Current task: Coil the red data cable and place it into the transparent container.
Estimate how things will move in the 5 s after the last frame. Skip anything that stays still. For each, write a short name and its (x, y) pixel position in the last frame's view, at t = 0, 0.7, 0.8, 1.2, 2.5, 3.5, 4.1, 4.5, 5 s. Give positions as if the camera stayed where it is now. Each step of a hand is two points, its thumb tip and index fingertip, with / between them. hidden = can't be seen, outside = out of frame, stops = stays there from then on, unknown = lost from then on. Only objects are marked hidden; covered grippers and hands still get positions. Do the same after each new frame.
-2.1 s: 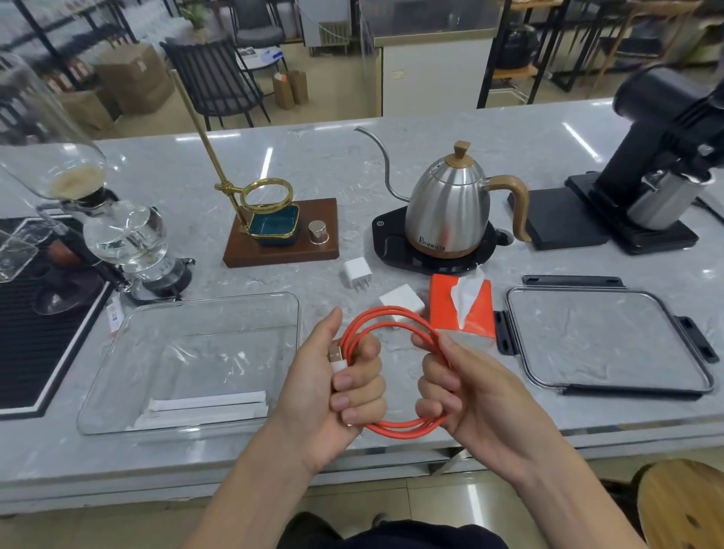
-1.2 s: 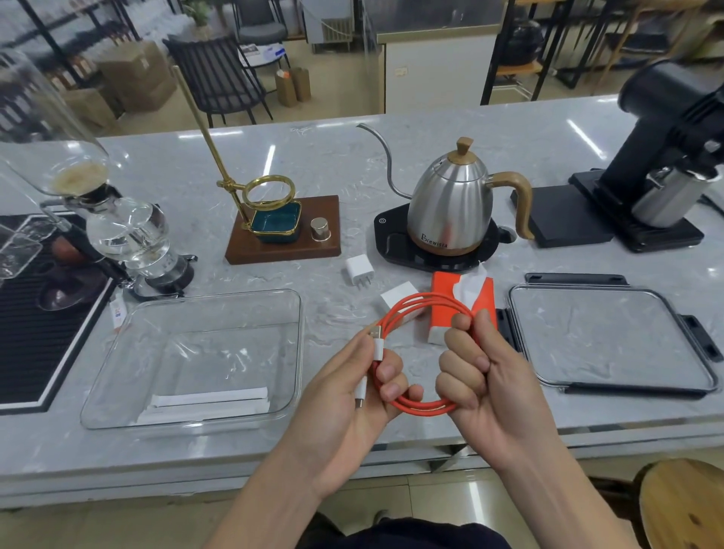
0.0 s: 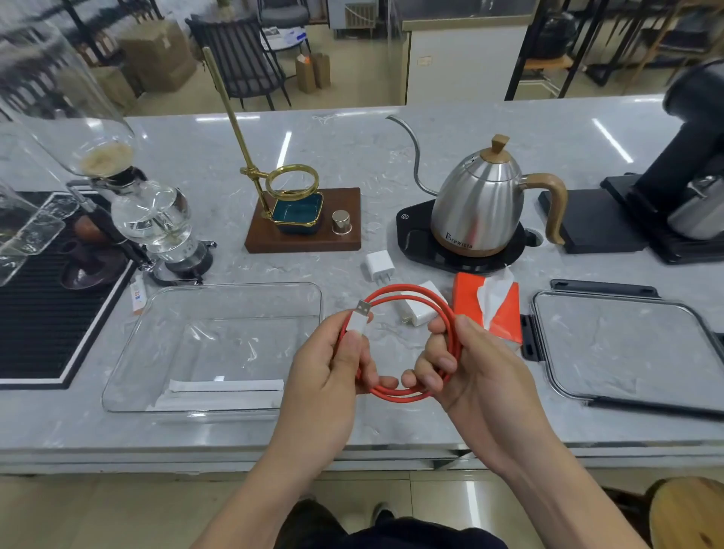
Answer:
red data cable: (400, 343) (283, 326) (260, 324) (221, 330) (233, 333) (226, 347) (227, 352) (227, 356) (224, 357)
left hand: (355, 328)/(381, 324) (231, 329)/(246, 323) (201, 326)/(217, 316) (154, 323)/(156, 312) (164, 329)/(181, 324) (164, 333)/(187, 323) (169, 326)/(191, 321) (171, 325)/(194, 318) (166, 328)/(192, 319)
right hand: (451, 314)/(423, 323) (307, 290)/(288, 307) (280, 291)/(262, 307) (236, 305)/(227, 314) (244, 313)/(245, 334) (249, 335)/(245, 349) (246, 341)/(248, 346) (241, 342)/(253, 337) (248, 341)/(250, 346)

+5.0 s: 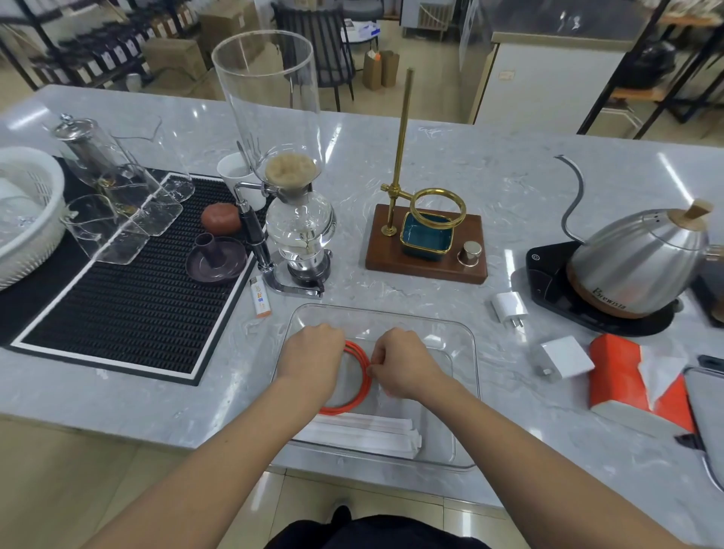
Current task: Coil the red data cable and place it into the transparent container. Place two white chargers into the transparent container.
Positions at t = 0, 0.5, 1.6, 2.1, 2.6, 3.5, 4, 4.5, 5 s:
large white charger: (566, 359) (566, 359) (566, 359) (566, 359) (555, 363) (569, 352) (549, 338) (482, 336) (442, 366)
left hand: (308, 346)/(325, 337) (307, 344)/(324, 338) (501, 376)/(505, 354) (568, 367)/(564, 338) (562, 378)/(548, 342) (567, 375)/(563, 336) (541, 365)/(554, 309) (473, 356)/(483, 303) (425, 384)/(442, 335)
right hand: (376, 369)/(378, 375) (380, 360)/(381, 367) (521, 386)/(540, 357) (590, 377)/(601, 349) (572, 374)/(556, 339) (566, 370)/(560, 327) (534, 360)/(540, 315) (464, 358)/(485, 319) (445, 370)/(450, 342)

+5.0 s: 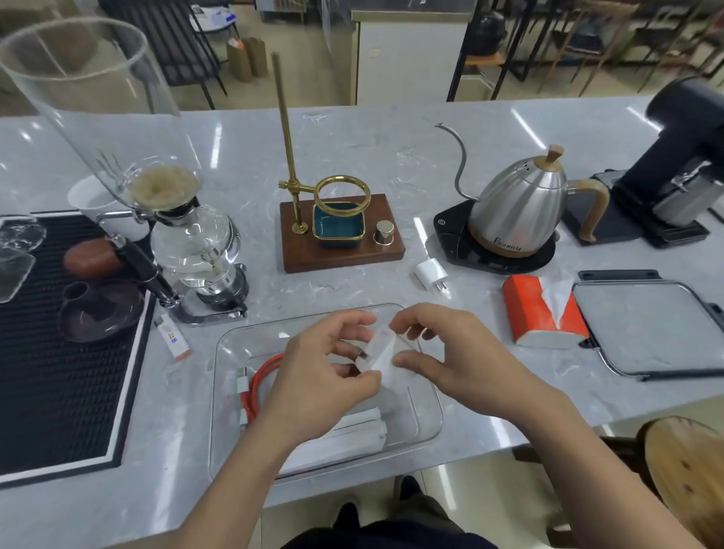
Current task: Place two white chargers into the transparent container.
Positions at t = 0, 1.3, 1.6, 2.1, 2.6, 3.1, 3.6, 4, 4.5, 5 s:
large white charger: (387, 352) (392, 409) (393, 416) (400, 426) stops
left hand: (375, 375)/(379, 322) (383, 429)/(397, 383) (384, 437)/(402, 385) (396, 442)/(404, 393) (390, 433)/(400, 399) (381, 403)/(397, 389) (414, 344)/(415, 328) (438, 315)/(435, 302) (440, 283)/(435, 268) (437, 277)/(428, 257)
right hand: (391, 355)/(388, 327) (393, 405)/(382, 377) (400, 405)/(388, 385) (403, 401)/(402, 399) (401, 399)/(403, 403) (401, 388)/(395, 395) (430, 350)/(428, 328) (457, 319)/(453, 296) (462, 286)/(455, 266) (457, 280)/(440, 266)

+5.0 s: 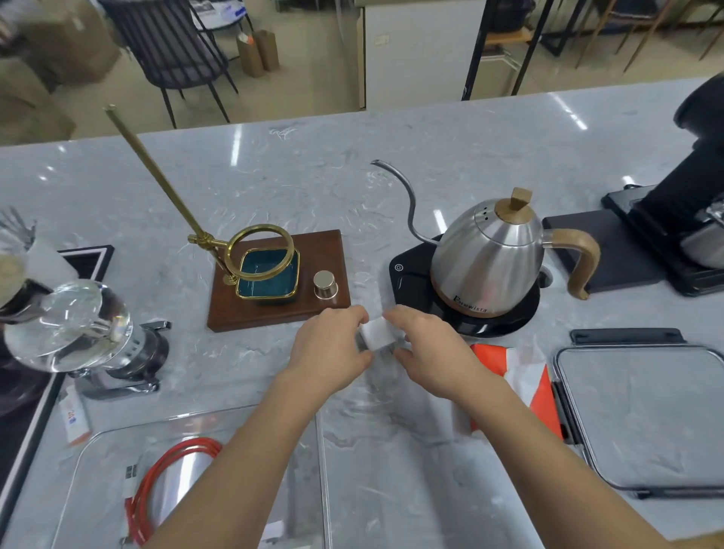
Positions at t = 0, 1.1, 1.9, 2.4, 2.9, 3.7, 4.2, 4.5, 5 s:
small white charger: (380, 333) (379, 328) (356, 336) (303, 376) (269, 411) (271, 464) (285, 498) (289, 508) (290, 519)
left hand: (374, 348)/(369, 320) (375, 340)/(375, 325) (342, 351)/(350, 317) (272, 386)/(284, 365) (243, 438)/(247, 401) (244, 485)/(261, 465) (265, 514)/(285, 500) (273, 525)/(291, 503) (279, 534)/(292, 514)
right hand: (401, 350)/(383, 330) (395, 336)/(379, 314) (373, 352)/(360, 329) (316, 399)/(297, 361) (282, 430)/(263, 391) (271, 484)/(263, 447) (280, 515)/(269, 489) (289, 511)/(280, 504) (288, 524)/(275, 514)

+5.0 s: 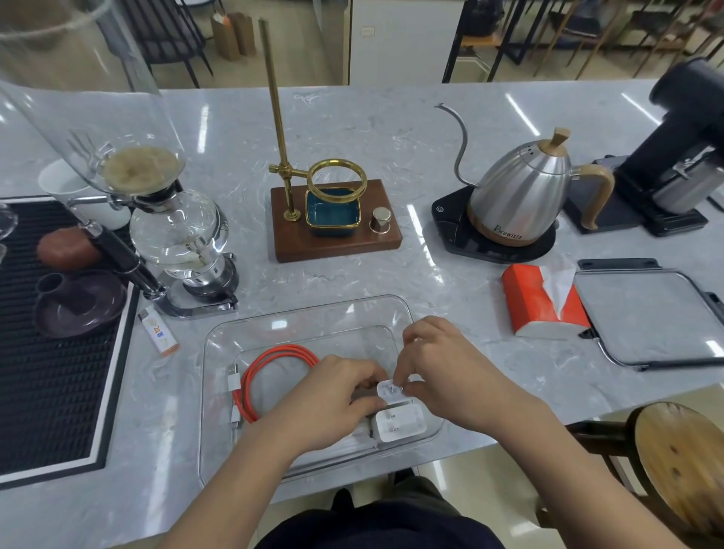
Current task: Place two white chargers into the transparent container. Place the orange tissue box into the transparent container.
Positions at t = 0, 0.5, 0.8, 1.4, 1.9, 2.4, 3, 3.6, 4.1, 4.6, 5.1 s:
orange tissue pack: (544, 300) (544, 300) (544, 300) (544, 300) (544, 300) (544, 300) (542, 300) (535, 299) (530, 282) (509, 246) (456, 235)
left hand: (388, 399)/(393, 387) (382, 395)/(396, 388) (380, 392)/(390, 387) (385, 366)/(392, 356) (481, 323)/(482, 308) (533, 297)/(539, 276) (546, 304)/(537, 272) (540, 305)/(526, 272) (536, 288)/(513, 254) (513, 256)/(479, 214) (460, 246)/(416, 194)
right hand: (397, 388)/(384, 383) (398, 392)/(382, 389) (399, 390)/(377, 380) (409, 361)/(395, 344) (494, 335)/(492, 311) (569, 321)/(573, 285) (566, 328)/(574, 286) (566, 327)/(567, 289) (559, 313)/(574, 265) (552, 277)/(564, 227) (511, 253)/(507, 210)

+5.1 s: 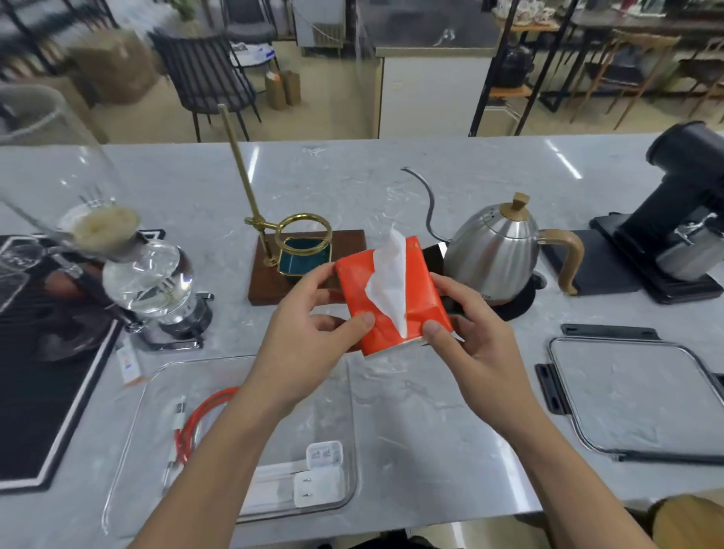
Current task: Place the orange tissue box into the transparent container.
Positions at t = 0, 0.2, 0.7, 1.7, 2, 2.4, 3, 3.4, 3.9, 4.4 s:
orange tissue pack: (393, 297) (361, 301) (302, 338) (286, 390) (292, 392) (298, 397) (301, 407) stops
left hand: (373, 312)/(343, 257) (330, 311)/(313, 272) (244, 341)/(246, 341) (252, 416)/(255, 370) (258, 418)/(257, 378) (264, 420)/(265, 386) (268, 427)/(272, 391) (271, 421)/(277, 400) (273, 420)/(273, 408) (272, 420)/(273, 376)
right hand: (427, 322)/(429, 278) (397, 326)/(396, 282) (343, 337)/(316, 302) (301, 358)/(280, 349) (311, 366)/(293, 354) (314, 374)/(297, 365) (314, 382)/(300, 376) (314, 380)/(299, 377) (307, 368)/(294, 366) (341, 385)/(314, 390)

